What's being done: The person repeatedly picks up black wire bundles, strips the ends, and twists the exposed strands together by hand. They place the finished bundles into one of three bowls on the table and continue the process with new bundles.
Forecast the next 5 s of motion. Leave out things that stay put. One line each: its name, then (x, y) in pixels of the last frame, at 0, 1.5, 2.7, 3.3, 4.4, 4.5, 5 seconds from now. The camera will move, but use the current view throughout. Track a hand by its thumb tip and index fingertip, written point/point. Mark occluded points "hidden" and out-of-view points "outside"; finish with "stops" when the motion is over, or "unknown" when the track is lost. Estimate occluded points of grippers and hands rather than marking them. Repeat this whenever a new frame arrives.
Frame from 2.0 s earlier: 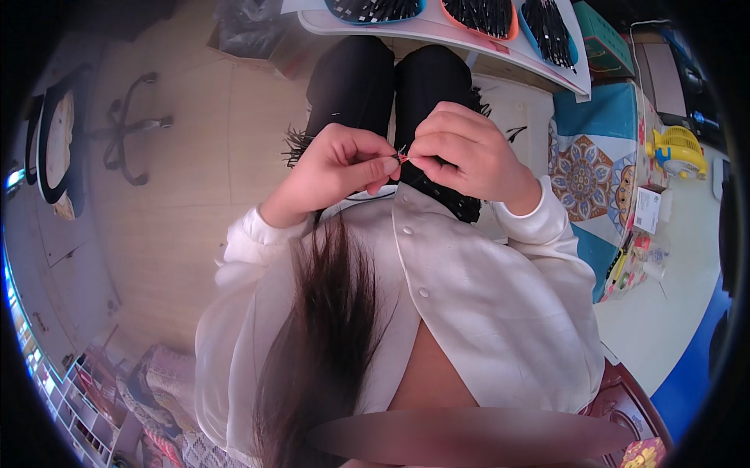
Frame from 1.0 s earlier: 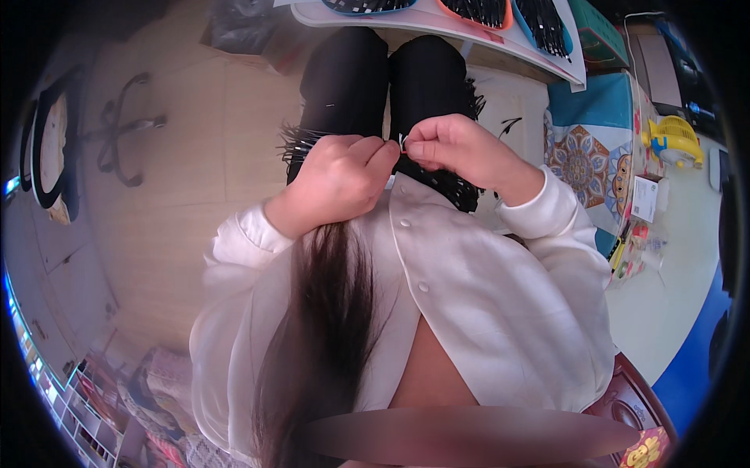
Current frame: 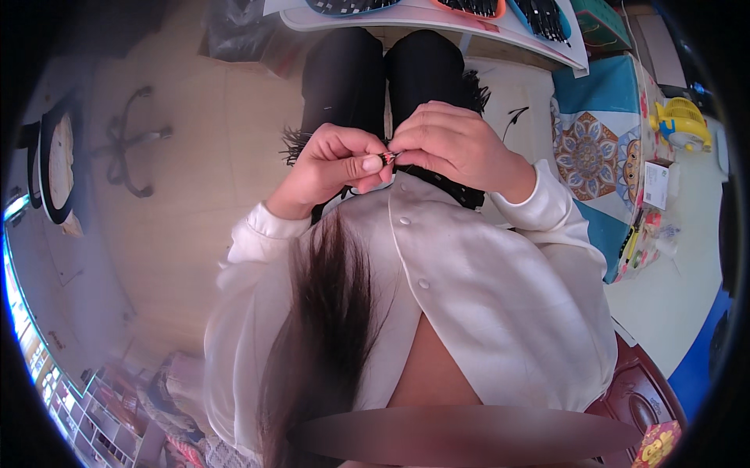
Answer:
black spliced cable with plug: (388, 158) (395, 166) outside outside outside outside outside
left hand: (382, 159)/(387, 173) (384, 165)/(389, 161) outside outside outside outside outside
right hand: (404, 167)/(399, 143) (412, 163)/(404, 155) (424, 90)/(426, 91) (431, 80)/(434, 79) stops

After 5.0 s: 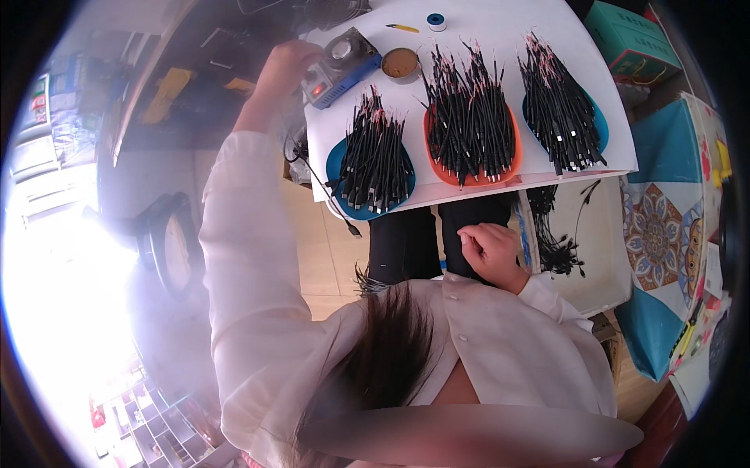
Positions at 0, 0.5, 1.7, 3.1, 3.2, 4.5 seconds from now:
black spliced cable with plug: (309, 167) (310, 163) (657, 360) hidden hidden hidden
left hand: (319, 58)/(319, 52) (322, 55)/(326, 51) (514, 303)/(537, 239) (382, 135)/(377, 136) (379, 134)/(375, 135) (445, 185)/(460, 187)
right hand: (466, 236)/(467, 235) (467, 237)/(469, 235) (635, 364)/(629, 344) (463, 129)/(478, 130) (460, 124)/(476, 126) (573, 82)/(578, 81)

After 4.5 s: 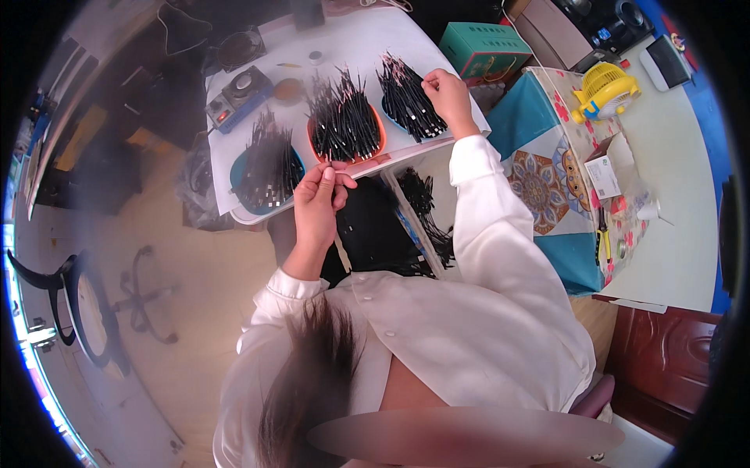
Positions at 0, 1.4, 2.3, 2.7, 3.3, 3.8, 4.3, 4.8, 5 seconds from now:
small bunch of short black wires: (329, 167) (306, 194) (316, 210) (320, 223) (320, 228) (319, 230) (322, 233) (327, 236) (328, 236)
left hand: (329, 168)/(342, 168) (303, 193)/(314, 188) (311, 220)/(320, 212) (316, 227)/(325, 229) (313, 232)/(322, 227) (309, 233)/(322, 232) (312, 235)/(324, 236) (320, 237)/(333, 238) (326, 239)/(338, 241)
right hand: (423, 82)/(428, 81) (314, 209)/(317, 202) (330, 205)/(326, 203) (330, 221)/(330, 216) (332, 217)/(324, 215) (331, 224)/(324, 220) (330, 226)/(325, 221) (332, 228)/(331, 223) (333, 232)/(333, 226)

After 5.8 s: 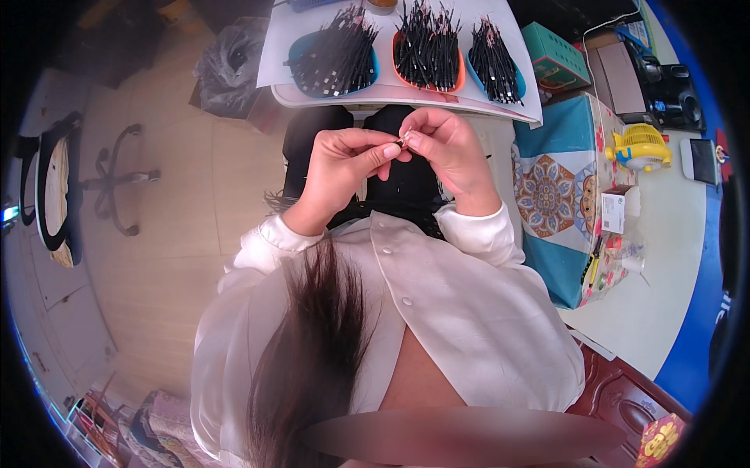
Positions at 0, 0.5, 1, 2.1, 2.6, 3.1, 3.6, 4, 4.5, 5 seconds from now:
small bunch of short black wires: (398, 144) (397, 143) (397, 145) (358, 159) (235, 240) (257, 192) (283, 132) (317, 129) (330, 135) (350, 148)
left hand: (393, 147)/(401, 142) (394, 147)/(399, 146) (392, 150)/(396, 149) (360, 159)/(372, 163) (204, 207)/(212, 200) (231, 167)/(247, 157) (284, 132)/(293, 123) (320, 139)/(323, 128) (326, 142)/(336, 142) (347, 151)/(360, 150)
right hand: (409, 136)/(403, 131) (406, 140)/(403, 134) (405, 144)/(404, 137) (366, 144)/(357, 144) (324, 205)/(329, 199) (317, 217)/(320, 210) (338, 185)/(335, 169) (335, 130)/(338, 126) (344, 145)/(350, 140) (362, 136)/(355, 133)

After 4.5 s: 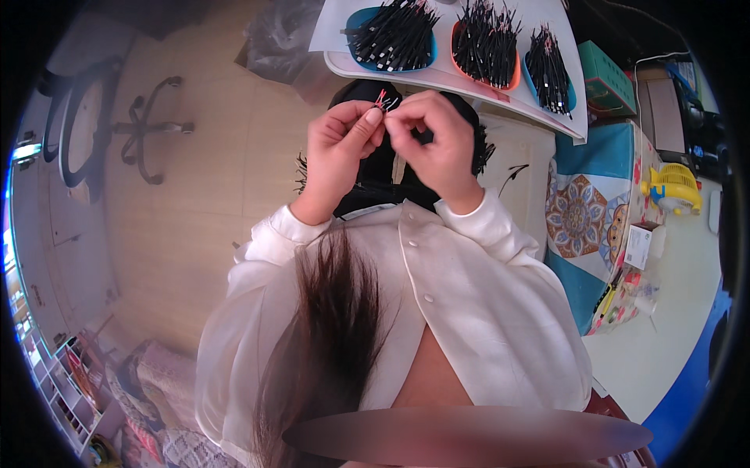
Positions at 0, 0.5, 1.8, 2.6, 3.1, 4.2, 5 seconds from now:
small bunch of short black wires: (381, 106) (398, 123) (401, 141) (407, 144) (403, 144) (399, 158) (408, 167)
left hand: (375, 112)/(385, 114) (395, 125)/(408, 127) (398, 143)/(409, 151) (406, 150)/(415, 153) (403, 148)/(408, 156) (398, 156)/(400, 168) (402, 175)/(402, 173)
right hand: (393, 119)/(400, 114) (413, 112)/(406, 109) (411, 131)/(395, 131) (417, 127)/(403, 124) (414, 133)/(395, 134) (425, 164)/(417, 137) (427, 171)/(430, 164)

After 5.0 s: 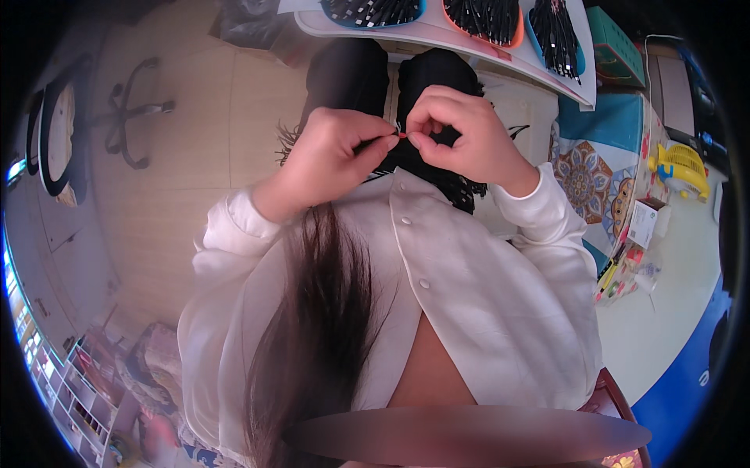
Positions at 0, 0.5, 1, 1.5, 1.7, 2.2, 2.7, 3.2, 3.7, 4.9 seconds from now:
small bunch of short black wires: (394, 135) (391, 126) (396, 125) (388, 135) (388, 132) (371, 131) (390, 144) (385, 134) (396, 147) (430, 69)
left hand: (387, 144)/(387, 141) (383, 134)/(384, 129) (380, 137)/(390, 127) (382, 134)/(388, 146) (381, 126)/(389, 134) (366, 123)/(375, 133) (383, 137)/(394, 136) (375, 130)/(385, 129) (389, 142)/(398, 144) (416, 67)/(429, 54)
right hand: (416, 138)/(420, 131) (420, 137)/(419, 112) (405, 135)/(408, 133) (404, 143)/(402, 119) (408, 137)/(412, 126) (421, 134)/(418, 111) (411, 148)/(407, 130) (426, 131)/(428, 111) (417, 148)/(418, 140) (443, 85)/(456, 69)

